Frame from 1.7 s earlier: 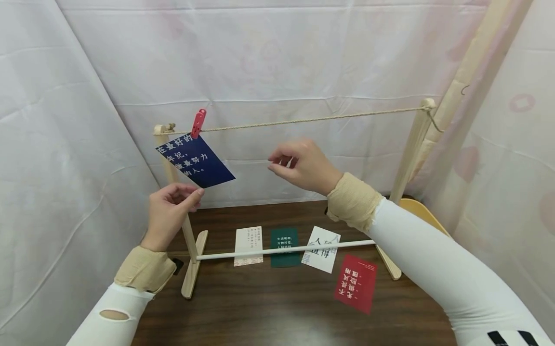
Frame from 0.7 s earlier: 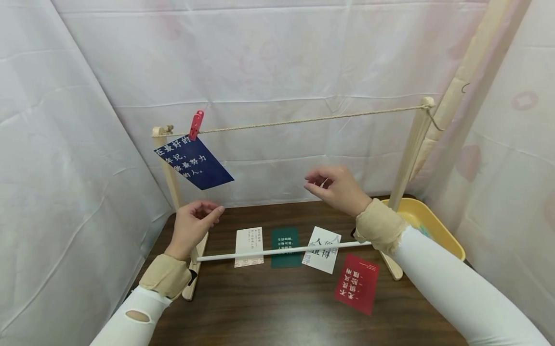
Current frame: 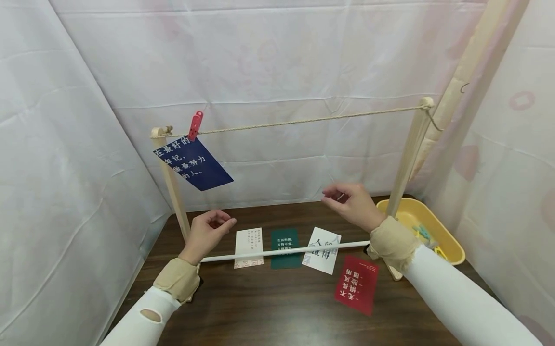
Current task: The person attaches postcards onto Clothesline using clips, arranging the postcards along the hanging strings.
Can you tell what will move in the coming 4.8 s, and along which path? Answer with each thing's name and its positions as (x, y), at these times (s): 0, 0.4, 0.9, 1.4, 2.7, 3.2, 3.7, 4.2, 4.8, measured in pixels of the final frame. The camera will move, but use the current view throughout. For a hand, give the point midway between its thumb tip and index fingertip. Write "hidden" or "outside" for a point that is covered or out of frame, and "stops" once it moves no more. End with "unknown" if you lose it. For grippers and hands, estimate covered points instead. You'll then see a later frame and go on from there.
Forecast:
left hand: (230, 222) (235, 225) (241, 228) (242, 230) (248, 235) (250, 235) (248, 238) stops
right hand: (322, 199) (328, 205) (338, 212) (345, 217) (365, 227) (373, 230) (380, 234) (387, 237) (401, 237)

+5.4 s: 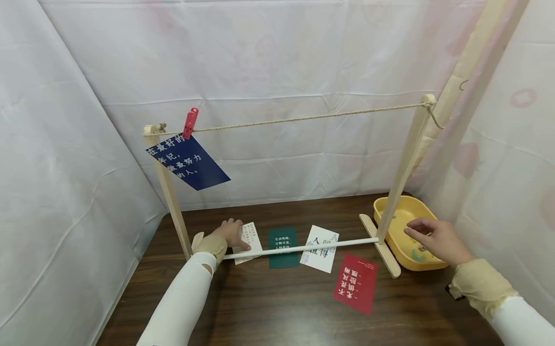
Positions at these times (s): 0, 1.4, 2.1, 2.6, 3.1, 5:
cream postcard with red text: (248, 242) (246, 238) (243, 232) (243, 232) (243, 233) (245, 222)
left hand: (244, 238) (237, 231) (234, 220) (234, 220) (233, 223) (236, 215)
right hand: (407, 232) (405, 218) (408, 225) (410, 228) unknown

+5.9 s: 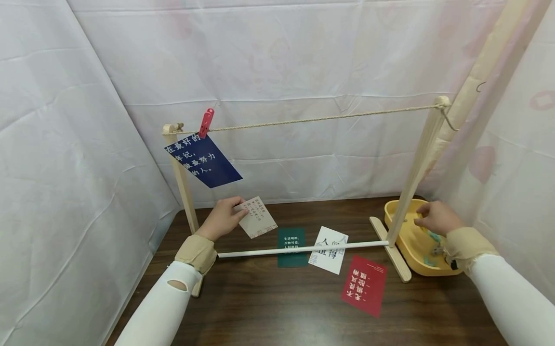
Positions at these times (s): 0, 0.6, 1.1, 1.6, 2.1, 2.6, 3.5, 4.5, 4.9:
cream postcard with red text: (256, 217) (257, 216) (259, 213) (261, 212) (264, 211) (267, 209) (267, 202) (261, 186) hidden
yellow clothes clip: (421, 215) (422, 208) (422, 204) (423, 202) (427, 199) (426, 198) (403, 201) (368, 192) hidden
left hand: (246, 212) (246, 209) (248, 207) (250, 205) (251, 204) (254, 203) (255, 196) (249, 179) unknown
right hand: (419, 219) (420, 212) (420, 209) (420, 206) (426, 203) (425, 203) (404, 205) (370, 194) unknown

